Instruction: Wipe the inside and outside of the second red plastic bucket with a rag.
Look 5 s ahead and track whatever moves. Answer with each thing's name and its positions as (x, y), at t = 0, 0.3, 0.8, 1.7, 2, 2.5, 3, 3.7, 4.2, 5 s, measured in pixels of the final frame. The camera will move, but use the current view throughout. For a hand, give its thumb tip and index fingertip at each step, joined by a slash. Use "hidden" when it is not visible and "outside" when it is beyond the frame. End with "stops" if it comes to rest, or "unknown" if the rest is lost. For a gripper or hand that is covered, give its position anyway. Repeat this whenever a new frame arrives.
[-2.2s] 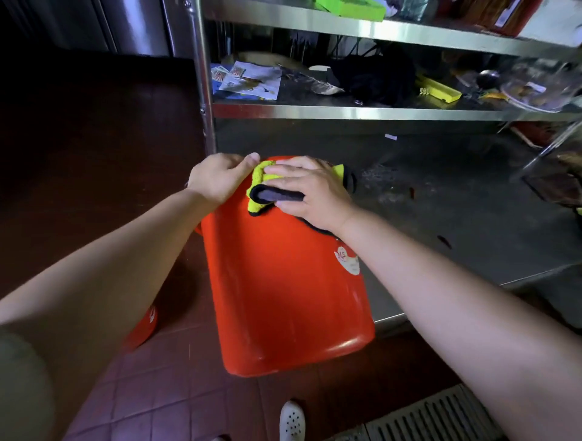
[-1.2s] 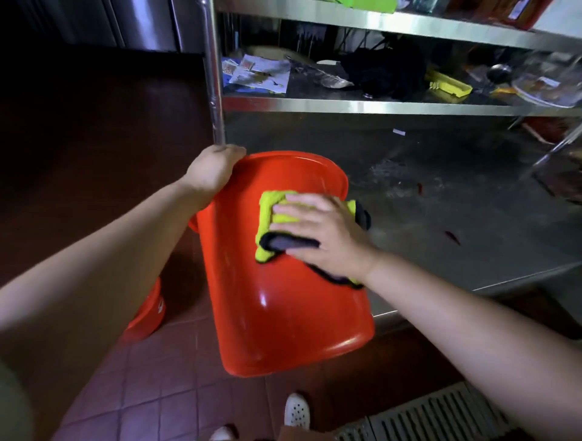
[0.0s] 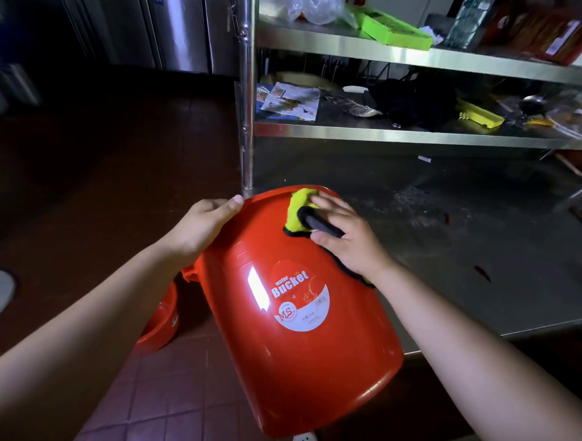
red plastic bucket: (293, 305) (300, 304) (321, 285) (318, 274) (323, 258) (309, 270) (310, 268) (277, 293) (312, 272) (308, 272)
yellow rag with dark trim: (320, 227) (340, 231) (314, 285) (356, 277) (346, 314) (388, 261) (297, 228) (329, 285) (313, 248) (297, 247)
left hand: (243, 196)/(250, 219) (236, 207)/(249, 226) (261, 206)/(257, 238) (268, 191)/(261, 215) (289, 179)/(274, 206) (236, 207)/(230, 241) (220, 230)/(212, 257) (236, 179)/(246, 209) (253, 195)/(267, 221) (235, 213)/(243, 241)
right hand: (308, 231)/(308, 201) (324, 219)/(320, 203) (283, 318)/(266, 284) (314, 291)/(319, 255) (315, 331)/(301, 309) (374, 242)/(375, 250) (260, 243)/(266, 220) (292, 294)/(302, 270) (282, 252)/(285, 224) (258, 269)/(254, 246)

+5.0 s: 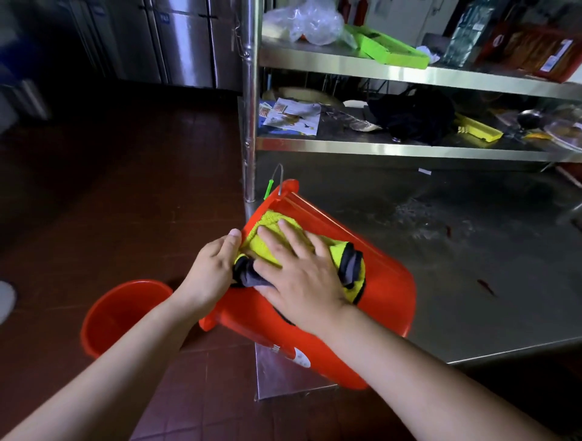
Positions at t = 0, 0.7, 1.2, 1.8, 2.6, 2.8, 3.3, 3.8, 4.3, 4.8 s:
red plastic bucket: (309, 286) (299, 291) (290, 304) (322, 297) (330, 286) (336, 279) (334, 277) (334, 277) (335, 274) (314, 283)
yellow rag with dark trim: (298, 262) (301, 265) (294, 266) (330, 239) (357, 258) (339, 307) (403, 280) (391, 306) (391, 307) (400, 299)
left hand: (237, 228)/(244, 256) (210, 255)/(210, 286) (214, 224)/(220, 255) (279, 192)/(272, 218) (295, 184)/(283, 209) (308, 178)/(296, 204) (298, 183)/(288, 210) (312, 177)/(301, 198) (304, 182)/(293, 208) (254, 203)/(229, 220)
right hand: (259, 283)/(256, 261) (279, 282)/(259, 254) (271, 282)/(255, 259) (303, 252)/(300, 236) (327, 269)/(326, 249) (302, 328)/(290, 308) (383, 259)/(384, 243) (354, 314)/(356, 284) (364, 305)/(365, 282) (382, 272)/(379, 257)

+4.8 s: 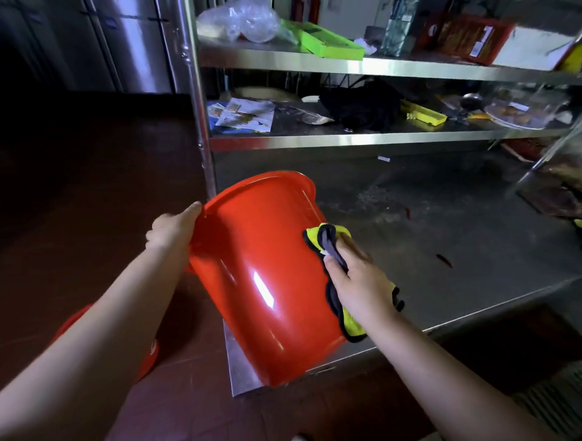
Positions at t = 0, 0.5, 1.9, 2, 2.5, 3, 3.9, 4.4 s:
red plastic bucket: (273, 275) (273, 288) (278, 295) (278, 292) (272, 290) (277, 285) (275, 269) (282, 262)
yellow rag with dark trim: (347, 277) (275, 301) (288, 235) (305, 232) (298, 254) (288, 285) (300, 297) (288, 207)
left hand: (203, 203)/(181, 223) (200, 191)/(198, 226) (192, 213)/(190, 233) (191, 210)/(189, 230) (239, 185)/(226, 202) (255, 180)/(243, 201) (220, 182)/(210, 213) (214, 175)/(206, 199)
right hand: (328, 254)/(326, 241) (234, 330)/(222, 306) (269, 236)/(263, 224) (288, 226)/(285, 209) (283, 277)/(273, 266) (269, 305)/(247, 289) (278, 328)/(268, 312) (269, 223)/(267, 211)

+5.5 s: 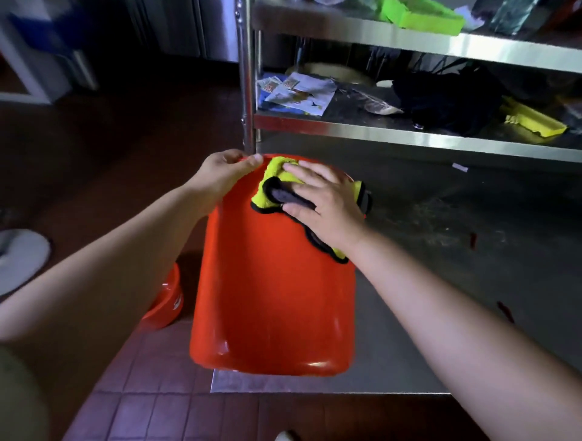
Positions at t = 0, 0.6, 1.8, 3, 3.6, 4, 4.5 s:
red plastic bucket: (277, 264) (281, 267) (276, 269) (242, 265) (237, 265) (240, 265) (233, 259)
yellow rag with dark trim: (307, 202) (301, 328) (311, 298) (256, 301) (252, 217) (250, 317) (242, 248)
left hand: (262, 154)/(259, 164) (274, 158)/(277, 164) (222, 166)/(225, 171) (211, 153)/(219, 159) (203, 157)/(202, 175) (205, 160)/(193, 171) (232, 140)/(233, 144)
right hand: (284, 202)/(290, 197) (270, 369)/(259, 344) (290, 320)/(272, 303) (224, 329)/(217, 306) (226, 242)/(228, 222) (221, 336)/(218, 307) (209, 261)/(208, 242)

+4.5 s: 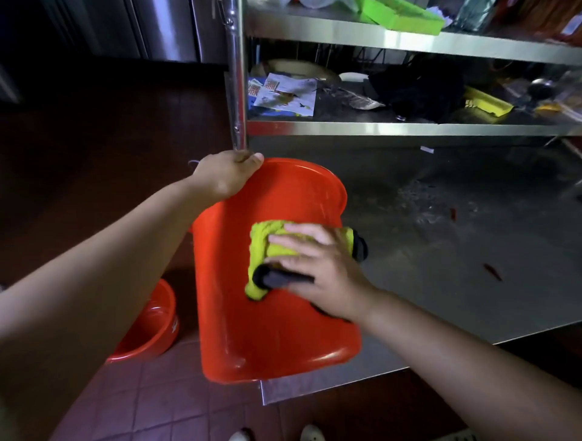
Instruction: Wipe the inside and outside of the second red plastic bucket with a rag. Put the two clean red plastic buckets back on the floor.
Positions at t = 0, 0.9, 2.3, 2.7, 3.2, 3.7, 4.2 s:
red plastic bucket: (275, 270) (249, 278) (246, 271) (251, 270) (215, 290) (158, 342) (132, 420)
yellow rag with dark trim: (302, 259) (289, 309) (252, 263) (319, 302) (377, 302) (349, 332) (345, 335)
left hand: (261, 153)/(254, 156) (208, 174)/(212, 183) (156, 188)/(151, 232) (168, 191)/(162, 238) (84, 240)/(101, 280) (80, 330)/(63, 341) (107, 430)/(95, 422)
right hand: (273, 277)/(267, 260) (284, 329)/(266, 305) (241, 289)/(218, 266) (297, 321)/(276, 297) (346, 269)/(343, 268) (319, 340)/(317, 304) (261, 324)/(246, 289)

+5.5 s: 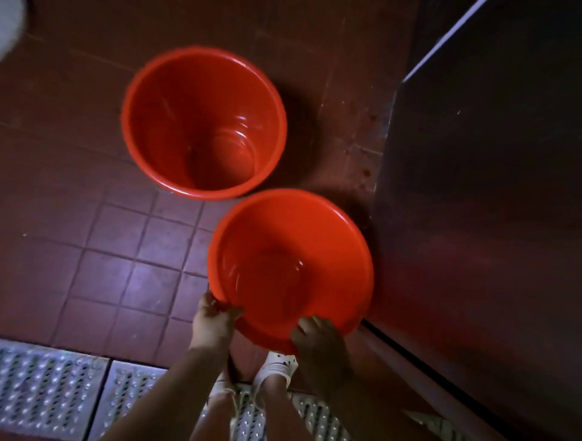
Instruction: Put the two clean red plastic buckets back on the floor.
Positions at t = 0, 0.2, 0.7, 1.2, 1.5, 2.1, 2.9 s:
red plastic bucket: (290, 270) (299, 266) (309, 264) stops
red plastic bucket: (205, 123) (205, 123) (205, 123) (205, 123) (208, 122) (296, 101) (345, 120)
left hand: (246, 313)/(230, 294) (251, 309)/(241, 285) (257, 305)/(244, 279) (190, 213)/(180, 179) (183, 203)/(179, 169) (259, 173)/(272, 140) (309, 183)/(317, 156)
right hand: (298, 347)/(297, 351) (299, 362)/(298, 348) (297, 353)/(301, 330) (247, 209)/(246, 195) (218, 197)/(223, 187) (301, 162)/(300, 158) (357, 187)/(351, 166)

